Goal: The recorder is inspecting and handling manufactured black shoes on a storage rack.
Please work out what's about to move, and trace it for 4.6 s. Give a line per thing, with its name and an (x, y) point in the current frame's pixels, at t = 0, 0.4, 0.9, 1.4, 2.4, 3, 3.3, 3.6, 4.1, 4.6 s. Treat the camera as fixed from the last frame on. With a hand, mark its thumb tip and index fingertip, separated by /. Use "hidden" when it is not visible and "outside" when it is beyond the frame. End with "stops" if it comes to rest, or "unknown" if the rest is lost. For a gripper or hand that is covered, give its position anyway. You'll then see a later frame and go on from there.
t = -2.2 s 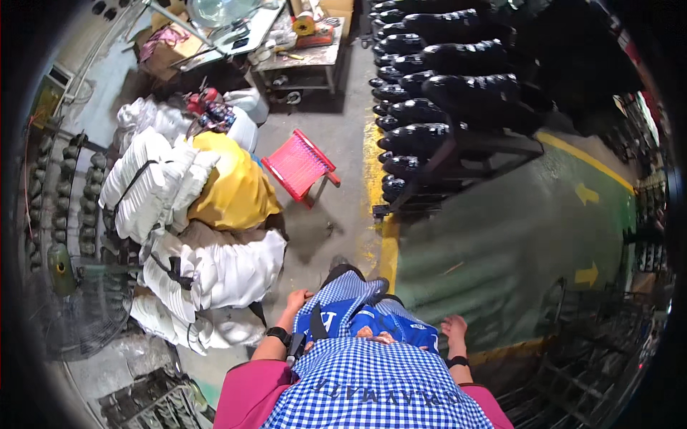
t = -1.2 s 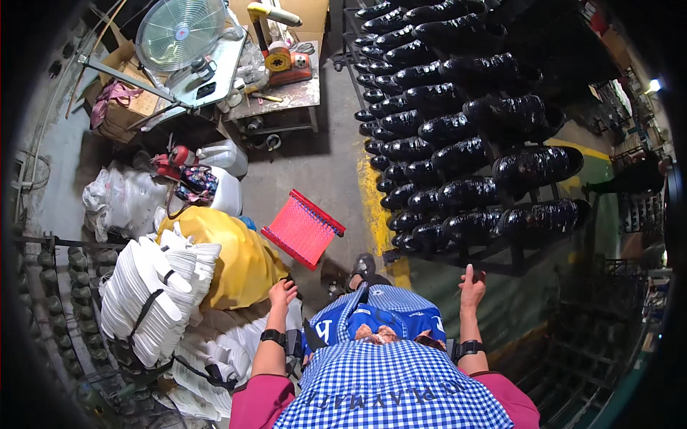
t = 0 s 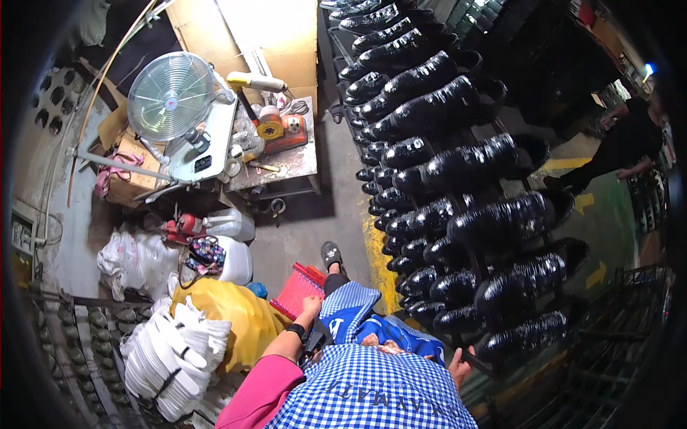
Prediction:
wheeled metal shoe rack: (445, 198) (439, 177) (429, 169) (420, 166) (411, 155) (408, 141) (415, 135) (410, 95) stops
glossy black loafer: (413, 84) (413, 84) (413, 84) (413, 84) (413, 84) (413, 84) (413, 84) (429, 60) (431, 58) (421, 57)
left hand: (318, 296)/(319, 299) (311, 250)/(315, 252) (323, 178)/(327, 177) (351, 68)/(358, 72) (372, 61)/(372, 67) (377, 54)/(377, 64) (372, 50)/(382, 65) (377, 39)/(389, 62) (382, 38)/(388, 58) (332, 49)/(347, 49)
right hand: (460, 349)/(461, 351) (473, 337)/(478, 341) (504, 268)/(513, 277) (506, 245)/(517, 259) (477, 271)/(493, 300) (486, 317)/(499, 318) (526, 329)/(524, 323) (496, 314)/(499, 302) (478, 173)/(476, 167) (345, 46)/(380, 50)

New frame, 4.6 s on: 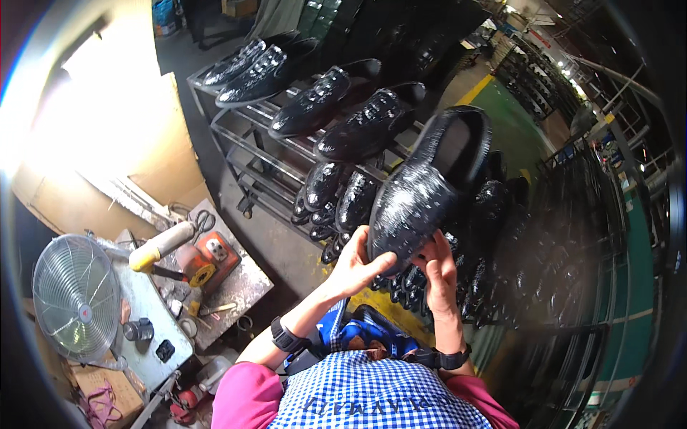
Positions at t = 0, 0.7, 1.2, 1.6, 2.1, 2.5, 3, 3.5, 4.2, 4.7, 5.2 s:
glossy black loafer: (429, 188) (377, 217) (373, 227) (361, 235) (360, 240) (353, 244) (357, 248) (361, 265) (325, 295) (312, 299) (314, 304)
left hand: (393, 257)/(384, 233) (370, 267)/(347, 226) (368, 280)/(349, 235) (359, 274)/(342, 232) (347, 278)/(333, 238) (341, 274)/(328, 244) (342, 286)/(328, 246) (358, 300)/(336, 266) (329, 321)/(324, 300) (300, 324)/(302, 304) (294, 335)/(292, 306)
right hand: (431, 262)/(434, 228) (383, 280)/(384, 245) (379, 285)/(384, 252) (372, 291)/(377, 257) (373, 292)/(374, 257) (367, 293)/(369, 260) (375, 298)/(372, 266) (385, 308)/(379, 279) (349, 330)/(352, 295) (326, 336)/(334, 303) (325, 335)/(325, 318)

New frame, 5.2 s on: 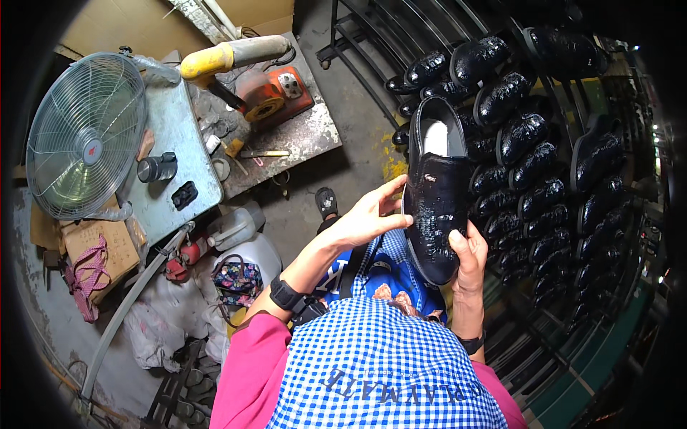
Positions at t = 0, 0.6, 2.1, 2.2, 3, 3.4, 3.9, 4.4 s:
glossy black loafer: (437, 190) (404, 166) (589, 115) stops
glossy black loafer: hidden hidden (593, 156) (594, 158) (594, 193) (509, 160) (420, 186) (412, 191)
left hand: (412, 220)/(409, 180) (384, 194)/(395, 190) (328, 186)/(335, 181) (329, 185)/(336, 180) (347, 180)/(354, 175) (395, 130)/(403, 129) (371, 143)/(384, 112) (356, 151)/(371, 118)
right hand: (452, 234)/(447, 211) (423, 241)/(459, 200) (592, 186)/(580, 174) (593, 188)/(582, 174) (564, 243)/(563, 224) (528, 253)/(521, 214) (461, 247)/(482, 198) (457, 242)/(475, 202)

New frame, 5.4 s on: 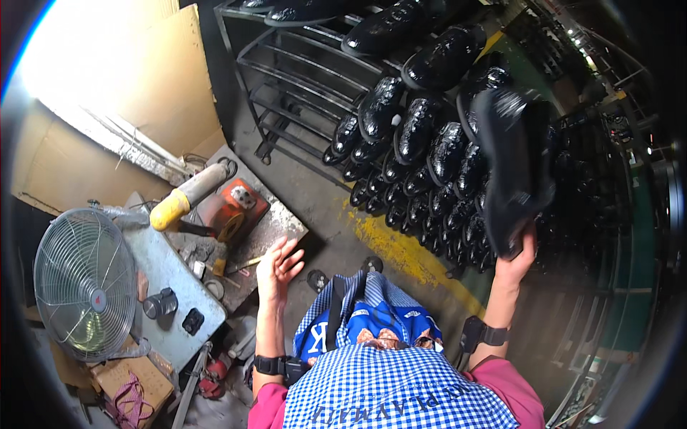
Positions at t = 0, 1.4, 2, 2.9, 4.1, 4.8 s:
glossy black loafer: (513, 172) (520, 121) stops
glossy black loafer: (443, 59) (440, 59) (441, 61) (392, 183) (378, 194) (411, 161)
left hand: (278, 250)/(284, 239) (309, 283)/(311, 275) (312, 268)/(315, 261) (358, 235)/(349, 211) (376, 273)/(337, 229) (375, 264)/(354, 226)
right hand: (516, 231)/(524, 213) (431, 77)/(448, 78) (454, 55)/(467, 52) (417, 184)/(430, 155) (405, 225)/(410, 199) (428, 189)/(446, 167)

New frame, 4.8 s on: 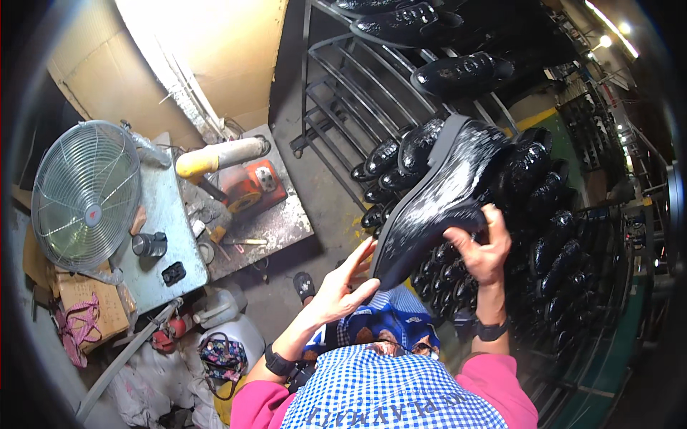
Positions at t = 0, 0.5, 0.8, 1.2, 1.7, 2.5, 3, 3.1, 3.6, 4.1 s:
glossy black loafer: (440, 202) (499, 123) stops
glossy black loafer: (462, 75) (462, 75) (458, 74) (453, 108) (403, 191) (355, 242) (443, 113) (452, 93) (454, 86) (454, 86)
glossy black loafer: (405, 25) (405, 25) (405, 25) (405, 25) (405, 25) (405, 25) (405, 25) (405, 25) (399, 25) (385, 48)
left hand: (375, 282)/(368, 241) (319, 271)/(319, 259) (325, 274)/(324, 262) (321, 272)/(321, 261) (313, 246)/(314, 227) (340, 283)/(338, 259) (306, 261)/(309, 246) (297, 264)/(300, 253) (282, 283)/(283, 276) (282, 295)/(282, 287)
right hand: (448, 231)/(469, 218) (525, 92)/(537, 83) (470, 63)/(487, 59) (481, 118)/(497, 109) (418, 246)/(432, 238) (392, 296)/(396, 296) (470, 121)/(485, 111) (482, 76)/(494, 69) (430, 23)/(448, 8) (422, 30)/(431, 34)

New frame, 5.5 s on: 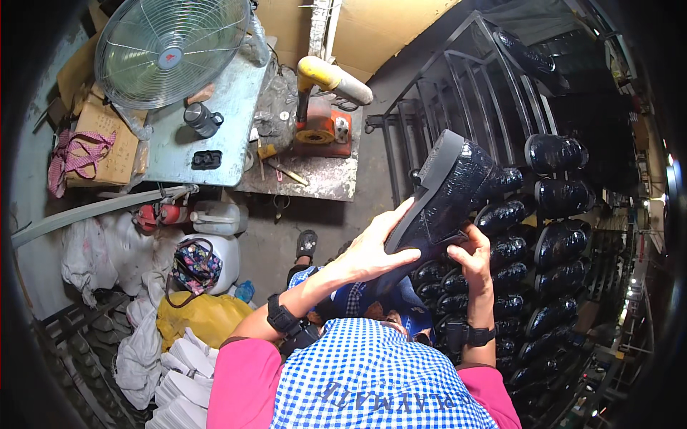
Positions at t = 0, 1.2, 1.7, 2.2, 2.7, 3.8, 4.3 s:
glossy black loafer: (438, 209) (549, 104) stops
glossy black loafer: (528, 59) (528, 59) (525, 54) (504, 62) (446, 123) (415, 135) (408, 176)
left hand: (414, 259)/(408, 202) (296, 208)/(300, 204) (321, 220)/(321, 215) (339, 191)/(339, 186) (364, 164)/(368, 157) (386, 181)/(367, 136) (408, 177)/(391, 142)
right hand: (448, 250)/(449, 227) (566, 103)/(567, 107) (536, 56)/(540, 62) (525, 88)/(530, 79) (468, 171)/(475, 151) (454, 195)/(448, 182) (449, 210)/(442, 201)

